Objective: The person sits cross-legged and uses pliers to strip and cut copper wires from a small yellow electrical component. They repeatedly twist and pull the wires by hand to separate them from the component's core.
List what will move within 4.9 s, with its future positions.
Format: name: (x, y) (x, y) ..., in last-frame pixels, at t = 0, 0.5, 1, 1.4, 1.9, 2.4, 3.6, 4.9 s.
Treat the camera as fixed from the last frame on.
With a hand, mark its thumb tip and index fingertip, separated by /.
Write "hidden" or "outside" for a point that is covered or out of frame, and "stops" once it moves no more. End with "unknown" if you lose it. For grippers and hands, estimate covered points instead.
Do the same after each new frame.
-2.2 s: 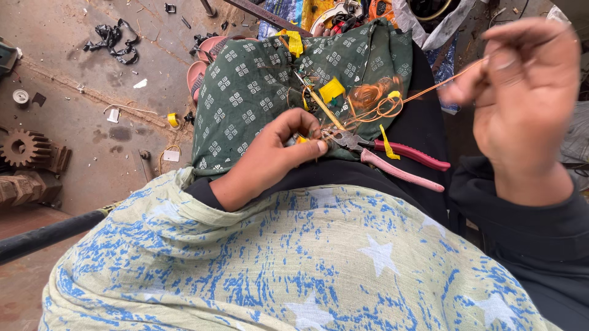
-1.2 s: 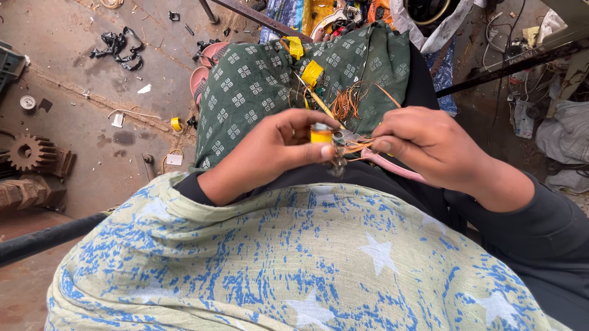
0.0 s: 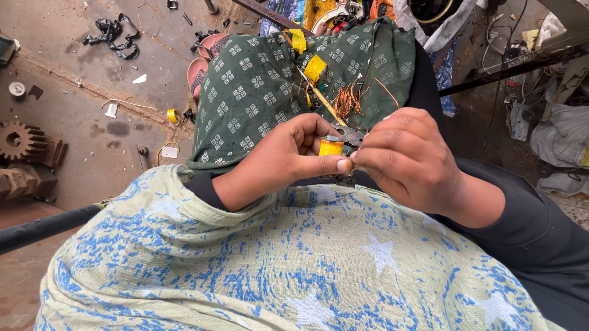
small yellow component with copper wires: (331, 148) (306, 119) (296, 113) (311, 129) (319, 142) (328, 166) (325, 141) (337, 142)
left hand: (343, 166)/(341, 144) (328, 129)/(311, 108) (314, 118)/(289, 100) (327, 135)/(309, 113) (338, 154)/(347, 113) (345, 160)/(355, 148) (322, 121)/(324, 107) (341, 144)/(345, 110)
right hand: (360, 167)/(358, 157) (360, 165)/(364, 152) (358, 192)/(351, 182) (363, 156)/(362, 107) (364, 157)/(360, 128) (358, 159)/(365, 97) (350, 148)/(350, 130) (358, 140)/(350, 123)

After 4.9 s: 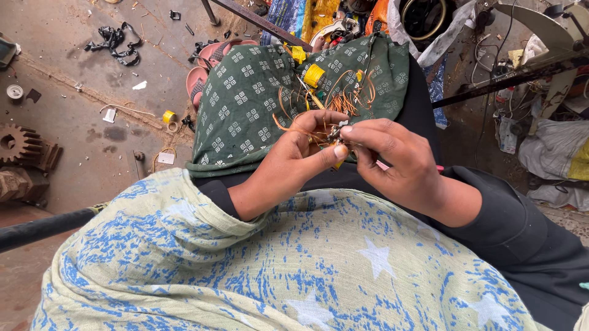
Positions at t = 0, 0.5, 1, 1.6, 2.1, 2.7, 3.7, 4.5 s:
small yellow component with copper wires: (337, 149) (313, 124) (316, 124) (302, 113) (313, 128) (318, 135) (333, 144) (328, 134)
pliers with pink and red handles: (379, 162) (379, 162) (368, 154) (388, 179) (374, 161) (371, 154) (373, 150) (369, 152)
screwdriver with yellow shaft and green handle: (318, 102) (318, 102) (318, 102) (362, 154) (371, 164) (370, 161) (366, 156) (356, 149)
left hand: (341, 151)/(344, 119) (322, 129)/(310, 105) (323, 131)/(314, 93) (308, 113)/(307, 93) (328, 135)/(328, 106) (334, 148)/(338, 86) (338, 163)/(339, 96) (332, 145)/(331, 110)
right hand: (357, 147)/(350, 130) (402, 140)/(399, 124) (394, 157)/(386, 142) (415, 189)/(399, 149) (396, 172)/(386, 144) (386, 164)/(379, 136) (379, 176)/(379, 131) (374, 185)/(353, 157)

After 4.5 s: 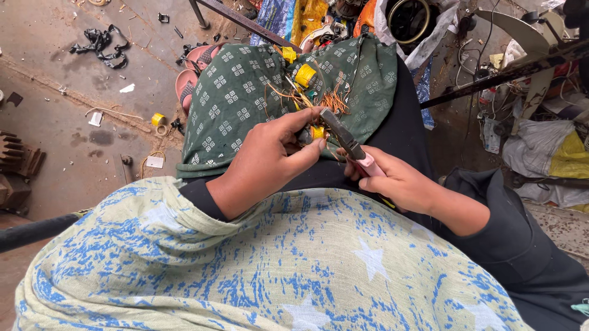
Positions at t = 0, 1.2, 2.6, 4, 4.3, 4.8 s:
small yellow component with copper wires: (316, 134) (297, 137) (309, 143) (306, 133) (318, 145) (308, 140)
pliers with pink and red handles: (354, 149) (341, 155) (341, 152) (341, 145) (350, 157) (362, 139)
screwdriver with yellow shaft and green handle: (343, 150) (345, 132) stops
left hand: (319, 145)/(318, 110) (303, 149)/(303, 112) (312, 159)/(307, 82) (309, 151)/(301, 73) (337, 164)/(331, 84) (320, 152)/(320, 104)
right hand: (362, 185)/(341, 158) (367, 191)/(340, 137) (340, 174)/(329, 156) (336, 186)/(344, 172) (341, 177)/(347, 159) (358, 155)/(377, 109)

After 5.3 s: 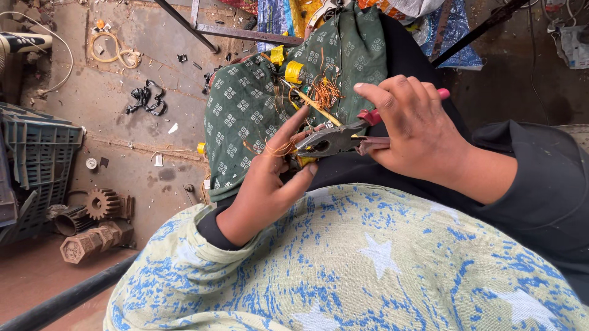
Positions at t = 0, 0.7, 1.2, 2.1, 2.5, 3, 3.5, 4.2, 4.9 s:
small yellow component with copper wires: (305, 158) (304, 161) (302, 162) (292, 155) (298, 160) (297, 166) (293, 154) (306, 176) (306, 177)
pliers with pink and red handles: (354, 136) (357, 145) (353, 161) (338, 153) (339, 156) (349, 161) (342, 154) (359, 163) (355, 165)
left hand: (313, 170)/(303, 110) (319, 170)/(320, 131) (314, 170)/(325, 137) (315, 161)/(283, 98) (320, 165)/(279, 102) (319, 178)/(312, 109) (318, 166)/(295, 116) (332, 200)/(331, 174) (321, 193)/(323, 165)
right hand: (362, 148)/(361, 87) (365, 153)/(377, 132) (379, 190)/(375, 183) (346, 179)/(326, 166) (345, 179)/(331, 168) (347, 189)/(348, 184) (340, 178)/(336, 175) (368, 160)/(356, 114) (370, 168)/(350, 146)

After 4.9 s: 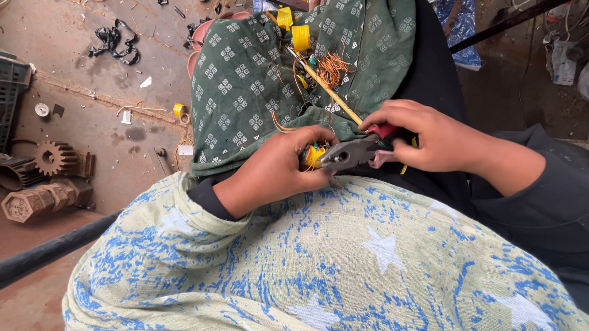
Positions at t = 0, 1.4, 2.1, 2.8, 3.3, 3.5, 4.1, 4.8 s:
small yellow component with copper wires: (314, 156) (318, 146) (312, 140) (304, 139) (300, 136) (294, 132) (290, 158) (302, 145)
pliers with pink and red handles: (366, 150) (368, 137) (367, 146) (361, 134) (363, 133) (364, 134) (352, 153) (365, 137)
left hand: (328, 176)/(334, 146) (335, 169)/(334, 134) (319, 146)/(324, 112) (334, 151)/(320, 123) (337, 145)/(328, 124) (328, 136)/(322, 115) (313, 152)/(321, 155) (337, 148)/(337, 141)
right hand: (382, 154)/(364, 129) (379, 144)/(378, 100) (368, 166)/(369, 153) (365, 161)/(344, 116) (362, 155)/(348, 117) (362, 156)/(349, 110) (350, 172)/(332, 124) (359, 165)/(345, 114)

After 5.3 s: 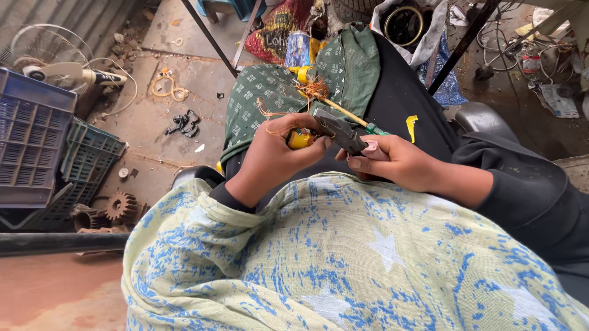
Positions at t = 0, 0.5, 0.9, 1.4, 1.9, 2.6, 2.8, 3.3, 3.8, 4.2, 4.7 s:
small yellow component with copper wires: (299, 139) (300, 148) (302, 146) (297, 140) (293, 138) (294, 138) (295, 139) (299, 141) (299, 142) (303, 146) (308, 156)
left hand: (326, 142)/(320, 129) (322, 148)/(317, 136) (325, 148)/(318, 135) (322, 145)/(317, 136) (317, 141)/(311, 129) (320, 144)/(318, 133) (322, 142)/(322, 132) (325, 141)/(324, 127) (325, 143)/(326, 128) (328, 149)/(329, 136) (337, 160)/(337, 147)
right hand: (351, 164)/(341, 163) (352, 170)/(335, 153) (345, 169)/(349, 171) (351, 161)/(348, 148) (362, 158)/(350, 140) (359, 161)/(350, 140) (359, 159)/(349, 132) (362, 154)/(353, 128) (363, 152)/(352, 125) (348, 168)/(340, 152) (355, 170)/(362, 167)

